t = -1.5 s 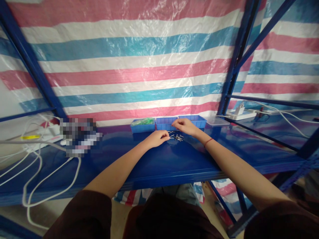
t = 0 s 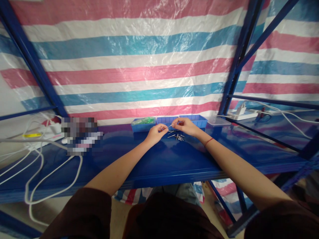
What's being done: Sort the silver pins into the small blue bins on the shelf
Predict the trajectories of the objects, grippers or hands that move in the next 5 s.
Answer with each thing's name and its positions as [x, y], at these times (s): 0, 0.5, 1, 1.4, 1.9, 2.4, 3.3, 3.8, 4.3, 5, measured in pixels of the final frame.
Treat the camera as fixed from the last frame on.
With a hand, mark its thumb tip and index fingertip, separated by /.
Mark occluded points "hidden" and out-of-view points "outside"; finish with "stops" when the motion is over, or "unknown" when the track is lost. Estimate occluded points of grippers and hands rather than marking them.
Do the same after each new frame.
silver pin: hidden hidden [170, 136] [166, 135] [163, 127] [164, 125] [171, 115] [181, 117] hidden hidden
left hand: [168, 130]/[167, 129] [170, 137]/[169, 134] [166, 134]/[166, 136] [165, 136]/[166, 136] [165, 130]/[167, 127] [166, 126]/[168, 128] [167, 128]/[167, 123] [175, 140]/[180, 140] [170, 133]/[170, 135] [162, 121]/[165, 124]
right hand: [173, 126]/[173, 127] [190, 115]/[192, 118] [173, 133]/[173, 134] [169, 135]/[169, 136] [165, 127]/[164, 128] [165, 123]/[164, 125] [172, 118]/[173, 122] [181, 117]/[182, 118] [171, 126]/[169, 128] [164, 124]/[165, 126]

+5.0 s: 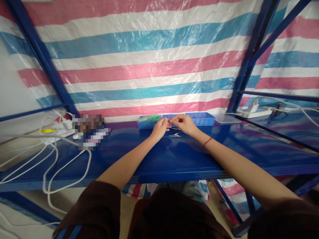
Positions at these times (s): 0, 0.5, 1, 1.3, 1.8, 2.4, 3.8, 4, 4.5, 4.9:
silver pin: hidden hidden hidden hidden hidden [173, 125] [174, 116] [174, 117] hidden hidden
left hand: [168, 118]/[171, 121] [173, 122]/[174, 124] [169, 122]/[169, 121] [170, 121]/[170, 120] [176, 135]/[175, 136] [172, 127]/[172, 126] [170, 122]/[170, 122] [172, 124]/[172, 124] [177, 137]/[176, 136] [174, 135]/[174, 135]
right hand: [170, 121]/[171, 123] [171, 119]/[172, 120] [172, 120]/[172, 120] [173, 121]/[173, 123] [191, 113]/[191, 114] [173, 127]/[173, 129] [173, 120]/[175, 120] [173, 119]/[175, 120] [199, 113]/[198, 110] [181, 124]/[179, 126]

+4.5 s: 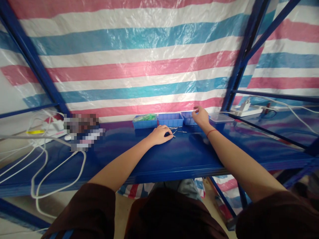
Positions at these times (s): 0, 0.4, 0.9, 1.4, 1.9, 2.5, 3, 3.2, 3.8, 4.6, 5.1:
silver pin: hidden hidden [170, 133] [170, 131] [171, 125] [170, 123] [178, 112] [191, 107] hidden hidden hidden
silver pin: hidden hidden hidden hidden hidden hidden hidden hidden [167, 125] [168, 119] [178, 110]
left hand: [173, 136]/[172, 135] [170, 134]/[170, 135] [169, 134]/[170, 132] [166, 132]/[170, 132] [169, 125]/[168, 125] [167, 123]/[167, 123] [170, 127]/[170, 127] [168, 133]/[168, 133] [167, 124]/[167, 125] [164, 120]/[164, 120] [170, 127]/[171, 126]
right hand: [194, 113]/[193, 109] [176, 123]/[175, 125] [173, 134]/[170, 135] [174, 133]/[174, 135] [172, 128]/[174, 128] [170, 124]/[170, 126] [176, 112]/[176, 115] [190, 110]/[189, 108] [168, 128]/[169, 130] [169, 121]/[169, 122] [179, 110]/[180, 115]

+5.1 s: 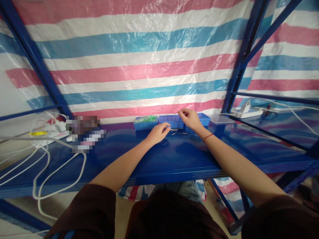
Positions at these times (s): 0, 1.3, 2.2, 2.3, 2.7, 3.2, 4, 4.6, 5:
silver pin: hidden hidden hidden hidden [184, 133] [182, 133] [172, 128] [169, 121] [170, 120]
left hand: [170, 129]/[172, 128] [167, 124]/[170, 125] [168, 124]/[168, 124] [168, 124]/[168, 124] [170, 128]/[169, 125] [169, 135]/[170, 134] [172, 130]/[171, 129] [166, 123]/[166, 123] [169, 128]/[169, 127]
right hand: [180, 112]/[180, 117] [171, 123]/[171, 124] [171, 125]/[170, 127] [171, 126]/[171, 128] [193, 114]/[194, 116] [185, 134]/[183, 134] [173, 132]/[173, 132] [169, 121]/[170, 123] [169, 121]/[170, 121]

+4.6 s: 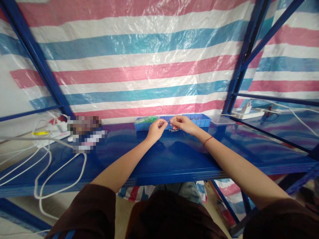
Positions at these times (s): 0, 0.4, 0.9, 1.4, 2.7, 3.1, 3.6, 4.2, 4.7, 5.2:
silver pin: hidden hidden hidden [171, 131] [167, 125] [169, 121] [189, 110] hidden hidden hidden
silver pin: hidden hidden hidden hidden hidden hidden [173, 132] [172, 132] [172, 122] [170, 123]
left hand: [167, 124]/[166, 124] [170, 128]/[170, 128] [171, 133]/[172, 133] [170, 133]/[171, 132] [167, 122]/[167, 124] [167, 124]/[167, 123] [172, 134]/[171, 131] [171, 138]/[172, 136] [171, 135]/[171, 131] [168, 125]/[168, 125]
right hand: [169, 122]/[170, 123] [170, 121]/[170, 122] [185, 119]/[183, 116] [173, 131]/[171, 132] [167, 127]/[168, 130] [169, 123]/[169, 123] [190, 112]/[189, 111] [175, 133]/[171, 134] [173, 124]/[171, 122] [170, 122]/[171, 122]

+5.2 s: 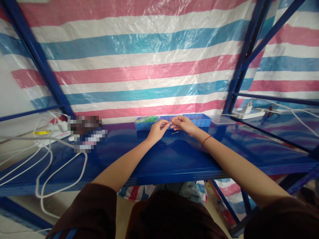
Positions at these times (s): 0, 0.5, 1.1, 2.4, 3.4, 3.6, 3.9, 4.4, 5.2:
silver pin: [170, 123] [168, 122] [172, 117] hidden hidden hidden hidden hidden hidden
silver pin: [175, 132] [175, 132] [175, 132] [172, 126] [170, 123] [172, 121] [172, 122] hidden hidden
left hand: [169, 125]/[169, 124] [167, 122]/[167, 122] [168, 124]/[168, 124] [171, 131]/[169, 127] [169, 124]/[169, 124] [169, 125]/[168, 125] [171, 127]/[171, 128] [170, 132]/[172, 131] [171, 134]/[173, 131]
right hand: [171, 122]/[172, 121] [168, 123]/[169, 126] [170, 120]/[172, 119] [174, 128]/[172, 128] [171, 126]/[171, 126] [172, 122]/[172, 122] [173, 121]/[174, 123] [198, 114]/[196, 109] [179, 130]/[178, 131]

